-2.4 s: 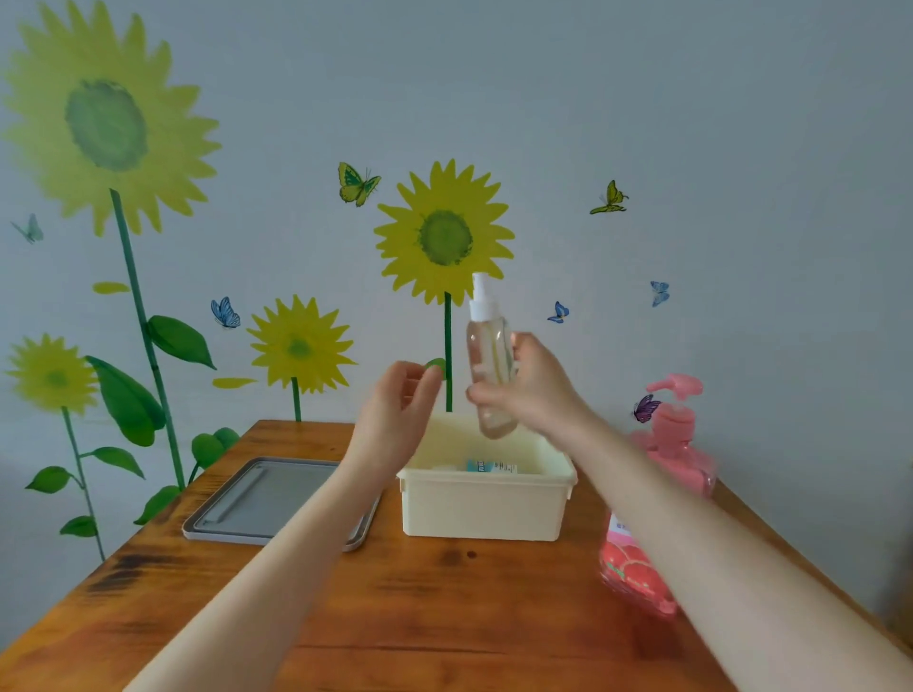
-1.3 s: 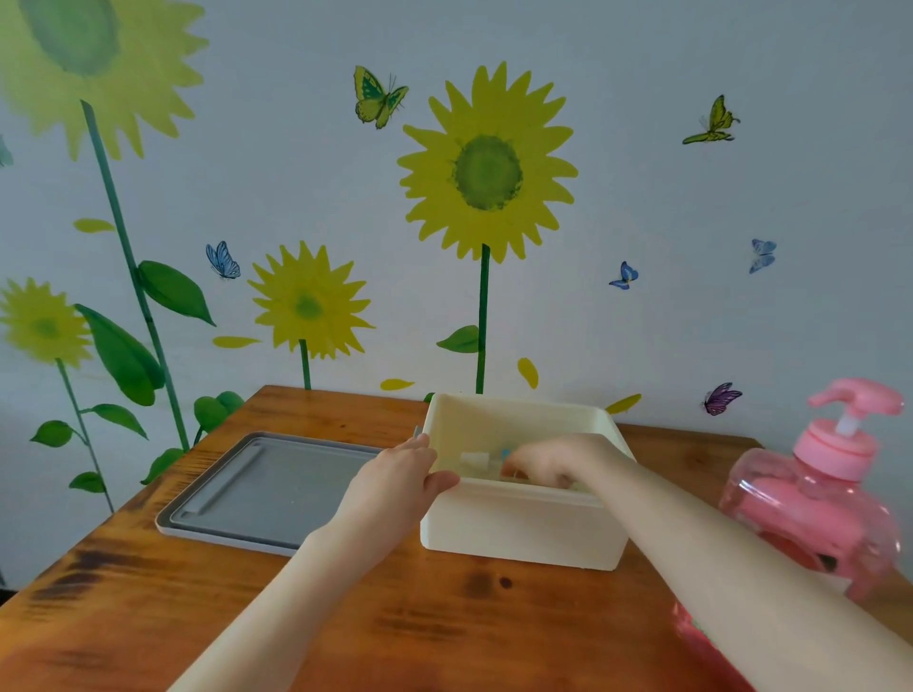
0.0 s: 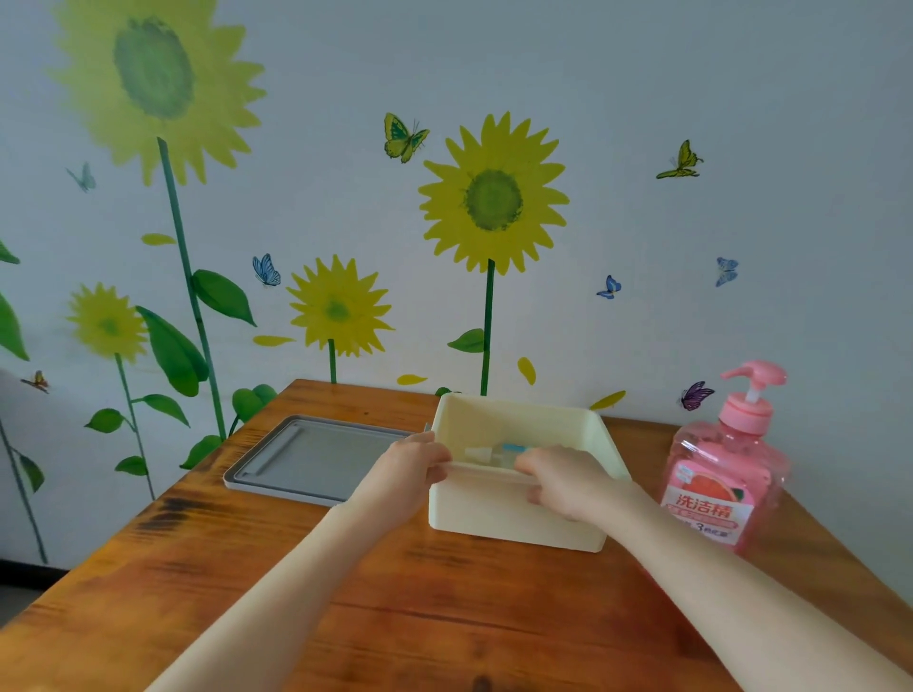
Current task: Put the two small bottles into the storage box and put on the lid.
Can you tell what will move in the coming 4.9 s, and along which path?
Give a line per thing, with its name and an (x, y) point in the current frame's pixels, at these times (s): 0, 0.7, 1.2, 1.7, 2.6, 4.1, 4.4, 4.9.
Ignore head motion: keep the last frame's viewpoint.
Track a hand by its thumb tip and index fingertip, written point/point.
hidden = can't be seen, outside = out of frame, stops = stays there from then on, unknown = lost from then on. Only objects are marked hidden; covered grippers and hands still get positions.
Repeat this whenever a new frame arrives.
cream plastic storage box: (522, 478) (502, 537) (500, 562) stops
gray plastic box lid: (325, 461) (325, 461) (325, 461) (324, 459) (388, 332) (502, 480) (499, 483) (502, 489)
left hand: (440, 463)/(453, 457) (408, 520)/(418, 502) (283, 460)/(279, 464) (233, 471)/(237, 476) (352, 323)/(365, 310) (406, 457)/(408, 458) (411, 458)/(401, 456) (493, 466)/(484, 440)
right hand: (540, 484)/(538, 490) (503, 576)/(503, 557) (354, 463)/(365, 483) (348, 499)/(353, 505) (384, 277)/(385, 320) (615, 478)/(610, 455) (609, 491)/(600, 474) (612, 505)/(603, 487)

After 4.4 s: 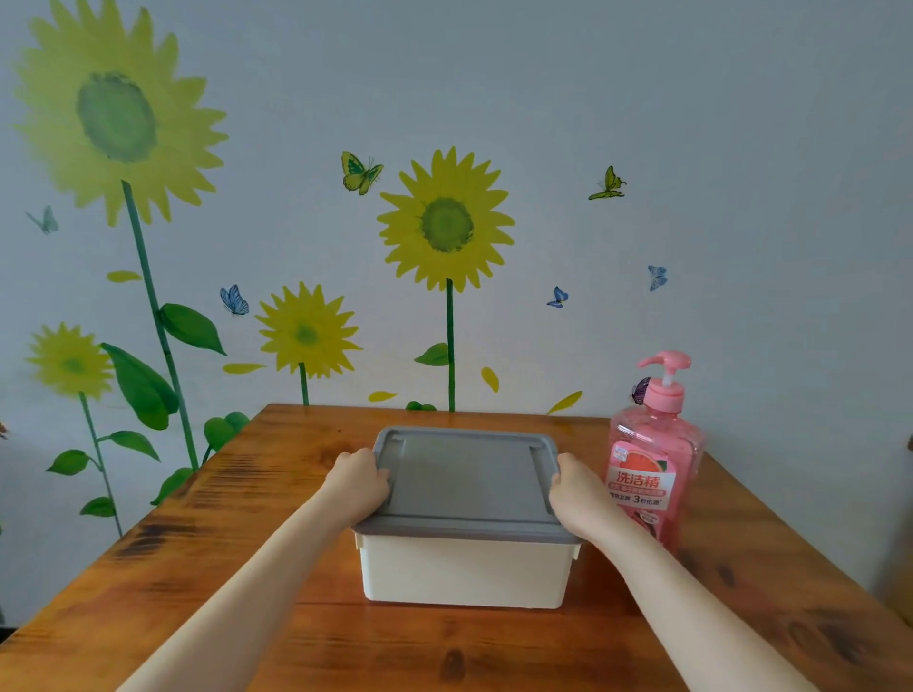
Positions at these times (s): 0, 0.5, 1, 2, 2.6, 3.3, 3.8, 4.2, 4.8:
cream plastic storage box: (465, 554) (465, 554) (465, 554) (465, 554) (465, 554) (465, 554) (465, 554) (466, 557) (344, 538)
gray plastic box lid: (465, 481) (468, 485) (471, 486) (469, 485) (459, 483) (459, 482) (461, 483) (464, 484) (346, 465)
left hand: (381, 463)/(372, 462) (456, 463)/(449, 442) (415, 452)/(432, 438) (418, 464)/(388, 456) (538, 484)/(505, 474) (530, 474)/(509, 468) (518, 459)/(500, 448) (453, 523)/(443, 477) (347, 510)/(313, 488)
right hand: (560, 476)/(554, 463) (563, 488)/(557, 474) (423, 478)/(445, 453) (439, 475)/(448, 453) (557, 480)/(558, 492) (534, 484)/(547, 474) (538, 481)/(553, 474) (513, 538)/(522, 474) (374, 512)/(398, 456)

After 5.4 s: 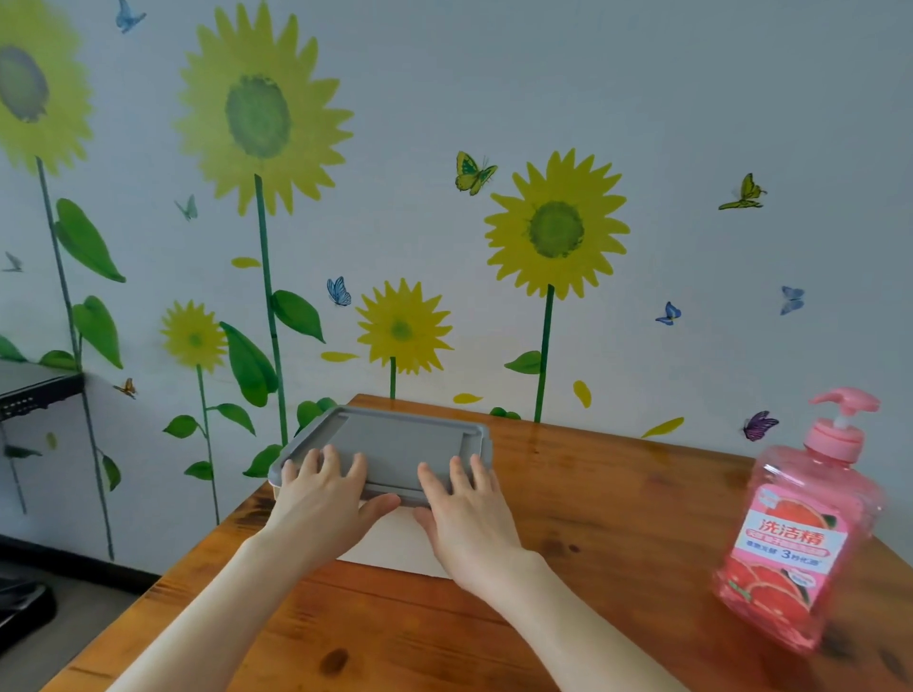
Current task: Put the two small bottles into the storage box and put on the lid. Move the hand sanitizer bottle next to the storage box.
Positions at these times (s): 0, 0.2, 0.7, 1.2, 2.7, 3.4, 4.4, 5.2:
cream plastic storage box: (388, 528) (397, 509) (422, 449) (427, 420) (422, 412) stops
gray plastic box lid: (389, 452) (399, 438) (422, 395) (428, 375) stops
pink pump bottle: (797, 535) (797, 535) (797, 535) (797, 535) (797, 535) (783, 528) (755, 488) (550, 358)
left hand: (395, 493)/(363, 449) (406, 475)/(385, 431) (428, 418)/(410, 393) (434, 394)/(418, 375) (534, 359)/(522, 369) (766, 500)/(703, 439) (766, 511)/(736, 472) (538, 378)/(533, 353)
right hand: (420, 502)/(422, 451) (428, 482)/(430, 442) (446, 423)/(449, 398) (448, 397)/(451, 378) (535, 388)/(544, 373) (802, 482)/(802, 462) (810, 515)/(812, 483) (575, 369)/(580, 355)

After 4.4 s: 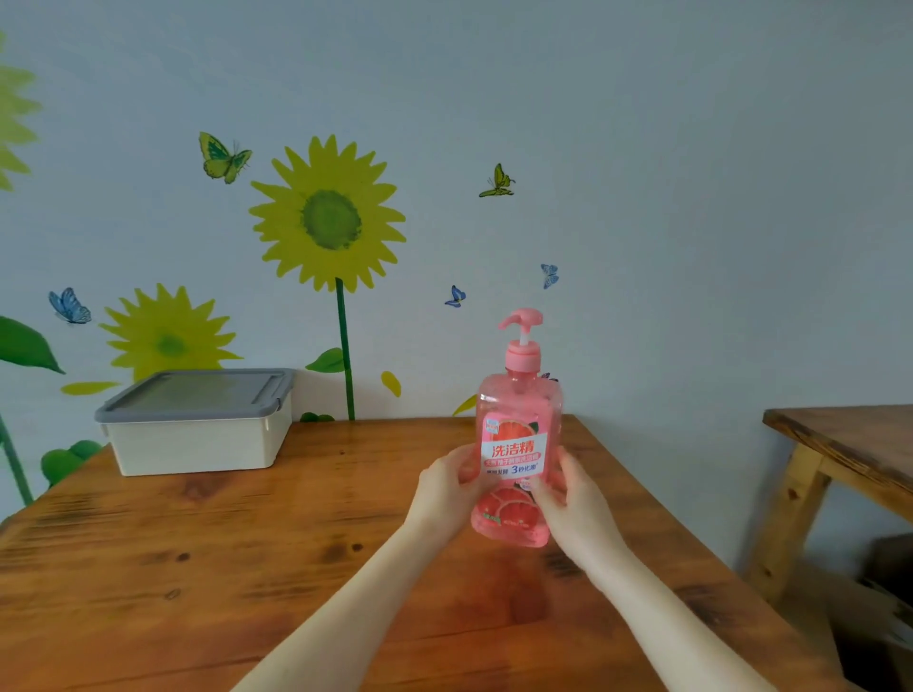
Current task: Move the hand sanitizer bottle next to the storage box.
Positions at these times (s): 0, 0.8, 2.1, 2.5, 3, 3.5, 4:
pink pump bottle: (516, 445) (332, 355) (311, 424) (321, 401) (326, 383) stops
left hand: (500, 469)/(484, 438) (297, 380)/(295, 353) (295, 402)/(284, 354) (306, 384)/(295, 345) (313, 368)/(301, 340) (314, 365)/(304, 341) (318, 359)/(293, 322)
right hand: (526, 465)/(535, 435) (333, 365)/(345, 349) (292, 448)/(322, 416) (307, 427)/(331, 400) (314, 403)/(332, 384) (329, 396)/(336, 381) (328, 395)/(331, 378)

